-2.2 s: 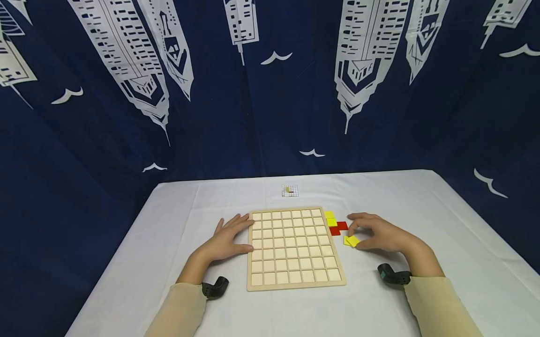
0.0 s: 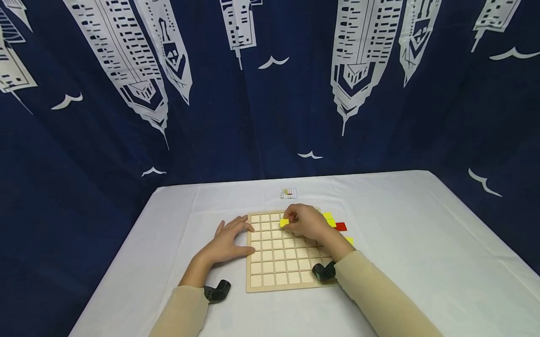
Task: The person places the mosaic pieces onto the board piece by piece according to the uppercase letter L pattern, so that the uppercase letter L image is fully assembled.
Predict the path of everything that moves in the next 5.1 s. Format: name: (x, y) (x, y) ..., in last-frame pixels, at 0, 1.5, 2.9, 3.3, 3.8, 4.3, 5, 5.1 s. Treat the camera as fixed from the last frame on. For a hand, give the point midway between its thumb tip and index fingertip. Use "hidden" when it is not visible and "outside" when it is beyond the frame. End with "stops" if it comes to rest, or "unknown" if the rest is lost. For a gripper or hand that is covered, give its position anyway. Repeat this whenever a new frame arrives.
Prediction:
right hand: (291, 225) (283, 225) (321, 210) (331, 214) (334, 221) stops

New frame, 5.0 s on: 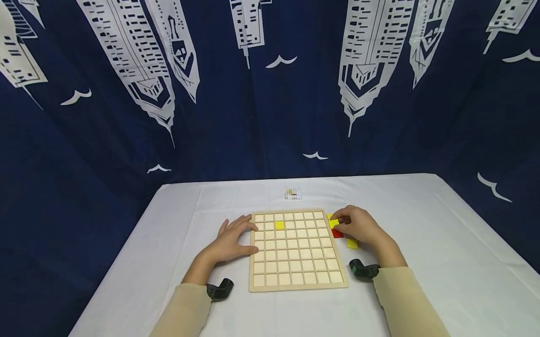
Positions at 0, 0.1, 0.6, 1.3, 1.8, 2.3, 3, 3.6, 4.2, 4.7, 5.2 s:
yellow square tile: (334, 223) (332, 223) (321, 221) (300, 225) (289, 231) (285, 233) stops
right hand: (338, 223) (337, 223) (325, 222) (305, 225) (295, 232) (292, 233) (289, 236) (289, 237) (295, 229) (322, 209) (339, 212)

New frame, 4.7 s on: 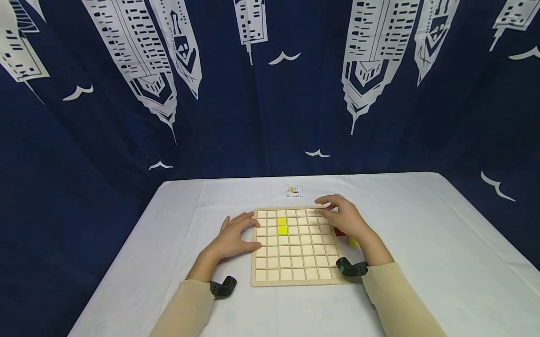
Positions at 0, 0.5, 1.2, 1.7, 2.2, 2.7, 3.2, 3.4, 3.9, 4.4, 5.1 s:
yellow square tile: (334, 215) (334, 215) (334, 216) (335, 216) (324, 212) (311, 214) (301, 220) (297, 224) (286, 238) stops
right hand: (324, 207) (341, 210) (341, 216) (341, 216) (331, 212) (317, 215) (307, 221) (303, 225) (293, 239) stops

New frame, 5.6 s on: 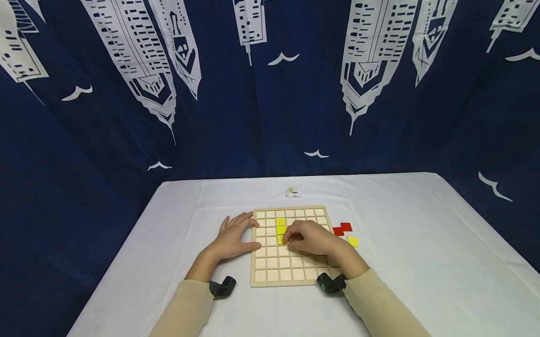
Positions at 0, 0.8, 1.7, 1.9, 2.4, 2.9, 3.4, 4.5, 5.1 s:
yellow square tile: (353, 242) (353, 242) (353, 242) (353, 242) (353, 241) (352, 240) (351, 235) (325, 229) (310, 231)
right hand: (293, 246) (315, 235) (355, 230) (357, 234) (358, 243) (359, 242) (360, 237) (333, 230) (318, 232)

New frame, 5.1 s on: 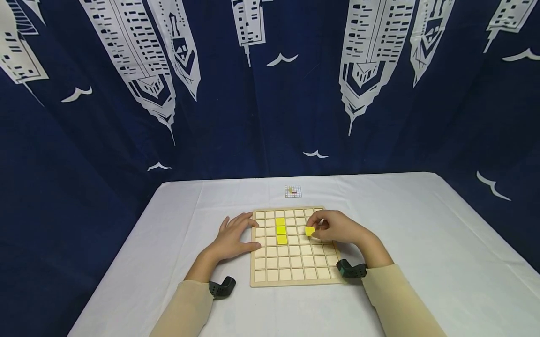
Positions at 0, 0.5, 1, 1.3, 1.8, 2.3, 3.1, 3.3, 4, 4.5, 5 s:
yellow square tile: (310, 231) (298, 239) (290, 245) (286, 249) stops
right hand: (318, 232) (304, 240) (296, 246) (293, 250) (291, 252) (290, 251) (310, 230) (316, 227) (330, 219) (339, 216) (344, 220)

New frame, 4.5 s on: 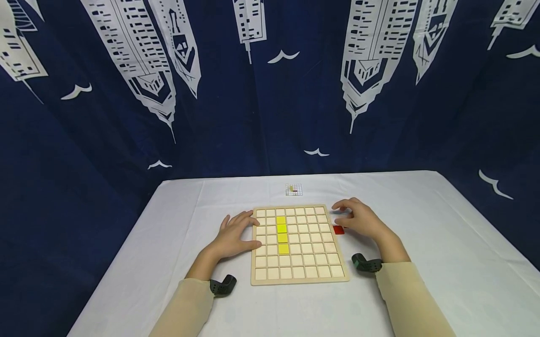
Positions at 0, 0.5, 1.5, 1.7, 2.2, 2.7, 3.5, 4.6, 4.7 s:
red square tile: (348, 223) (348, 223) (346, 222) (346, 221) (344, 218) (334, 220) (320, 227) (302, 245) (301, 246)
right hand: (340, 215) (345, 219) (348, 223) (348, 223) (346, 220) (337, 220) (323, 229) (307, 248) (307, 249)

